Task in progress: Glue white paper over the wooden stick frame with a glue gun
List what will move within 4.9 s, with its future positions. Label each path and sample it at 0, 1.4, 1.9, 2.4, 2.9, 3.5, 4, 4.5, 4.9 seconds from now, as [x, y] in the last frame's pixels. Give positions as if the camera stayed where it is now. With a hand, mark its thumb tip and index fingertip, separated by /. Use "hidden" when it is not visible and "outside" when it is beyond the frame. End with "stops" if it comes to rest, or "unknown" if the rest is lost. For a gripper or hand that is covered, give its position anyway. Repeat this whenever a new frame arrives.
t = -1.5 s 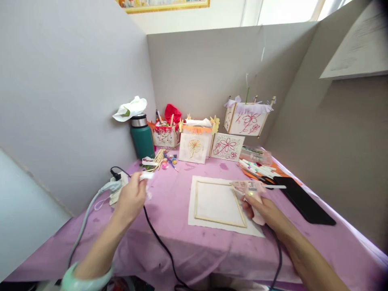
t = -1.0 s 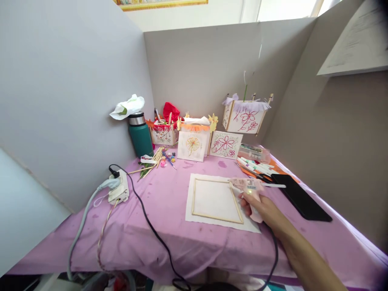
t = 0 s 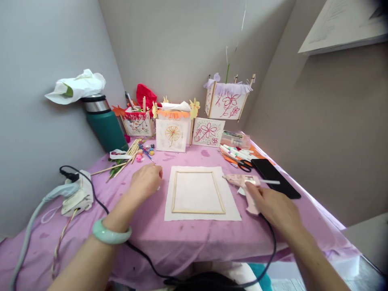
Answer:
pink hot glue gun: [247, 183] hidden hidden [243, 190] stops
left hand: [152, 178]/[158, 179] [175, 181]/[178, 176] [175, 182]/[178, 175] [175, 184]/[178, 176] [174, 183]/[178, 174] [175, 181]/[178, 173] [174, 184]/[177, 173] [173, 188]/[178, 176] [175, 186]/[178, 176]
right hand: [248, 185]/[254, 201] [184, 170]/[184, 173] [182, 171]/[182, 173] [181, 171]/[182, 172] [181, 172]/[182, 171] [183, 172]/[182, 173] stops

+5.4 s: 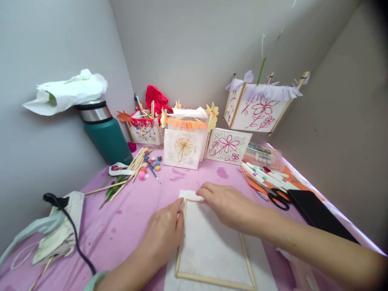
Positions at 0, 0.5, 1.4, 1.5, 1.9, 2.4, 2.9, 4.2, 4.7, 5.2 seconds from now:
pink hot glue gun: [294, 260] [294, 260] [294, 260] [294, 260] [294, 260] [294, 244] [338, 230] [210, 200] stops
left hand: [179, 211]/[184, 200] [181, 213]/[187, 211] [185, 215]/[188, 204] [184, 215]/[187, 204] [185, 213]/[187, 206] [183, 213]/[185, 205] [181, 211]/[187, 205] stops
right hand: [213, 202]/[201, 200] [301, 247]/[300, 249] [197, 199]/[195, 201] [198, 200]/[196, 202] [232, 198]/[226, 198] [292, 259]/[302, 257] [335, 257]/[312, 241] [203, 209]/[213, 227] [203, 210]/[214, 228] [203, 210]/[210, 228]

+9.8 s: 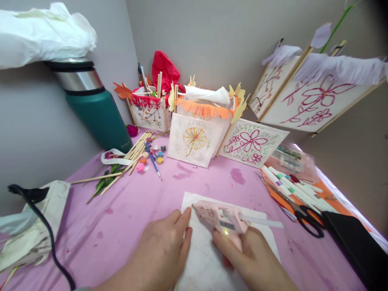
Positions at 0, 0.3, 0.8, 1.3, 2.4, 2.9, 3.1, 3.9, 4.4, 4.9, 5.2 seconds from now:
pink hot glue gun: [225, 220] [236, 219] [241, 203] [238, 193] [238, 193] [238, 193] [239, 196] [243, 210] [214, 211] [209, 209] [206, 205]
right hand: [215, 230]/[224, 258] [224, 228]/[234, 259] [245, 217]/[249, 196] [200, 206]/[204, 208] [200, 204]/[203, 212] [199, 205]/[202, 212] [215, 202]/[214, 206] [236, 233]/[237, 244] [210, 225]/[218, 258] [206, 225]/[216, 258] [203, 221]/[217, 252]

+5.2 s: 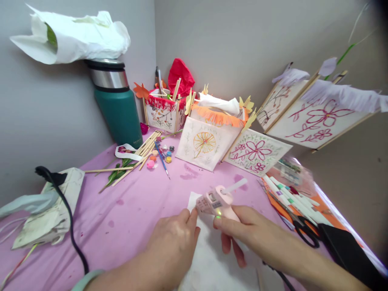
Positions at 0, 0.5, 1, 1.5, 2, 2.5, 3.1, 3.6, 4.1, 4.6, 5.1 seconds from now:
pink hot glue gun: [217, 204] [214, 195] [233, 216] [234, 216] [234, 217] [236, 217] [238, 218] [300, 210] [307, 203] [297, 210] [289, 211]
left hand: [195, 226]/[199, 214] [194, 226]/[197, 216] [193, 225]/[197, 216] [194, 224]/[198, 214] [195, 224]/[198, 213] [194, 225]/[198, 214] [195, 225]/[198, 213] [193, 220]/[193, 208] unknown
right hand: [213, 218]/[224, 247] [210, 210]/[218, 225] [225, 226]/[221, 250] [226, 227]/[226, 256] [225, 227]/[226, 260] [226, 227]/[223, 254] [228, 225]/[228, 255] [278, 216]/[264, 224] [288, 207]/[273, 200] [281, 212]/[274, 229] [276, 219]/[267, 226]

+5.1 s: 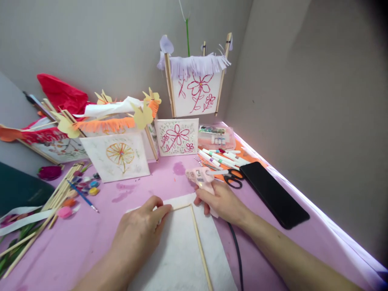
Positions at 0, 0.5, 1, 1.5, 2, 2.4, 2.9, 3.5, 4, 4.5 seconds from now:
pink hot glue gun: [202, 179] [200, 180] [202, 179] [218, 181] [215, 192] [215, 191] [215, 193] [214, 192] [211, 186] [177, 190]
left hand: [162, 213]/[171, 209] [161, 213]/[171, 212] [190, 247]/[200, 236] [199, 253]/[202, 250] [201, 254]/[201, 249] [204, 258]/[203, 248] [204, 257]/[203, 248] [168, 248]/[183, 240] [127, 223]/[135, 219] [127, 223]/[135, 221]
right hand: [198, 191]/[196, 200] [197, 195]/[195, 202] [199, 192]/[200, 205] [216, 197]/[215, 206] [219, 211]/[218, 219] [219, 211]/[218, 218] [218, 212]/[218, 219] [213, 210]/[216, 218] [209, 204]/[209, 208] [171, 210]/[170, 216]

